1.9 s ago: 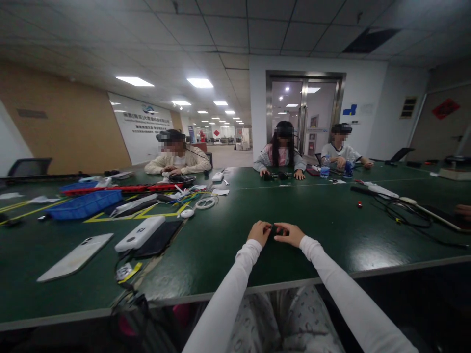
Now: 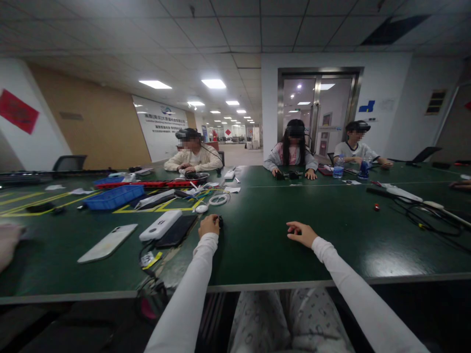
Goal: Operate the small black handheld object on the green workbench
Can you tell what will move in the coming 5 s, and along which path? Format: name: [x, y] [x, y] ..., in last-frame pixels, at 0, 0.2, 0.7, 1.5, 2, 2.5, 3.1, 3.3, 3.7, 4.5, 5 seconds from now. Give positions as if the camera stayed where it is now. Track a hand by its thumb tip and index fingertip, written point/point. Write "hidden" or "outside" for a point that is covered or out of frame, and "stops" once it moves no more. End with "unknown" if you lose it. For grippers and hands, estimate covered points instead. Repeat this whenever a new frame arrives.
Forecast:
small black handheld object: [220, 222] [220, 221] [221, 222] [260, 225] [287, 229] [286, 226] [209, 225] [210, 225] [211, 226] [218, 225] [272, 224]
left hand: [217, 219]/[218, 217] [218, 220]/[218, 217] [219, 219]/[218, 218] [263, 224]/[263, 222] [281, 223]/[282, 220] [281, 228]/[283, 225] [210, 222]/[209, 219] [208, 221]/[206, 219] [207, 222]/[206, 221] [217, 223]/[217, 223] [273, 224]/[273, 222]

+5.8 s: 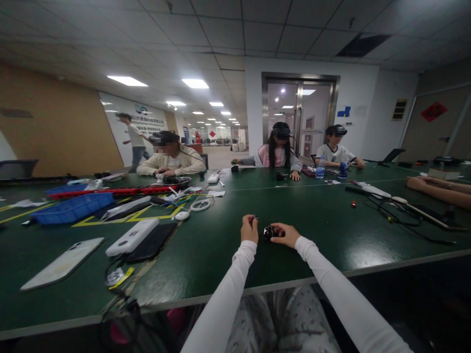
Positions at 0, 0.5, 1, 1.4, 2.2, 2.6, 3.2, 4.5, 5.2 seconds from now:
small black handheld object: [269, 233] [269, 229] [202, 230] [194, 233] stops
left hand: [255, 220]/[255, 217] [264, 227]/[266, 224] [201, 226]/[200, 225] [189, 229]/[188, 229] [194, 231]/[193, 230] [194, 230]/[191, 230] [192, 229]/[193, 229] [196, 231]/[196, 227] [193, 231]/[198, 227]

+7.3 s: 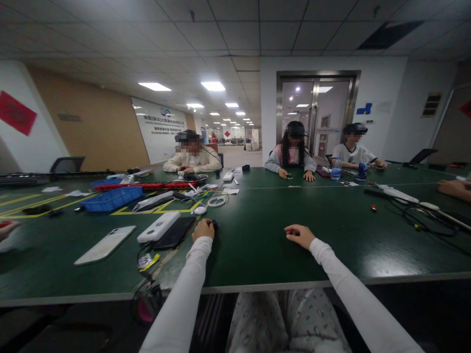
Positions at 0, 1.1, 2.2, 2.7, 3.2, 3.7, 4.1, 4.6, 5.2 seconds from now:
small black handheld object: [215, 226] [215, 225] [215, 225] [219, 226] [277, 229] [285, 230] [286, 229] [244, 221] [214, 226]
left hand: [212, 223]/[211, 222] [212, 223]/[213, 221] [213, 222]/[212, 222] [218, 225]/[218, 223] [276, 230]/[278, 226] [279, 227]/[282, 223] [280, 225]/[282, 221] [243, 221]/[244, 218] [214, 223]/[212, 222]
right hand: [288, 237]/[285, 230] [288, 237]/[285, 230] [288, 236]/[285, 230] [288, 236]/[285, 230] [286, 237]/[285, 223] [286, 238]/[285, 223] [286, 238]/[285, 223] [287, 235]/[285, 222] [285, 234]/[275, 222]

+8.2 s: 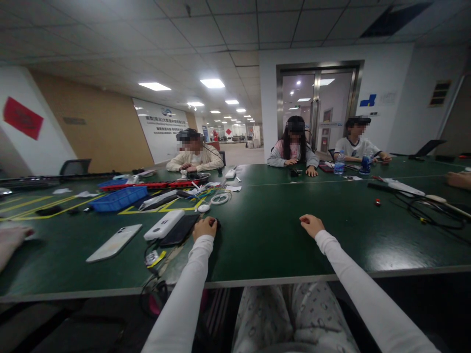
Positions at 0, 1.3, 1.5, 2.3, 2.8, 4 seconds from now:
small black handheld object: [216, 224] [274, 224] [283, 225] [291, 226] [238, 218] [221, 222]
left hand: [216, 222]/[214, 221] [276, 225]/[276, 222] [284, 227]/[284, 224] [283, 222]/[285, 218] [239, 217]/[239, 214] [221, 220]/[219, 220]
right hand: [304, 223]/[299, 221] [289, 234]/[288, 217] [288, 235]/[286, 217] [288, 235]/[286, 220] [288, 230]/[288, 220] [289, 231]/[288, 223]

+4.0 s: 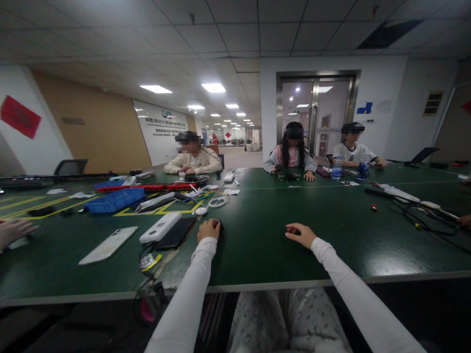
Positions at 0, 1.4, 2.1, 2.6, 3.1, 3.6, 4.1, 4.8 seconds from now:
small black handheld object: [219, 226] [285, 230] [288, 229] [232, 223] [211, 227] [212, 227] [213, 228] [274, 227]
left hand: [219, 224]/[217, 223] [282, 229]/[282, 227] [281, 225]/[283, 222] [231, 220]/[230, 219] [207, 223]/[205, 223] [209, 225]/[208, 224] [213, 226]/[212, 225] [276, 227]/[276, 226]

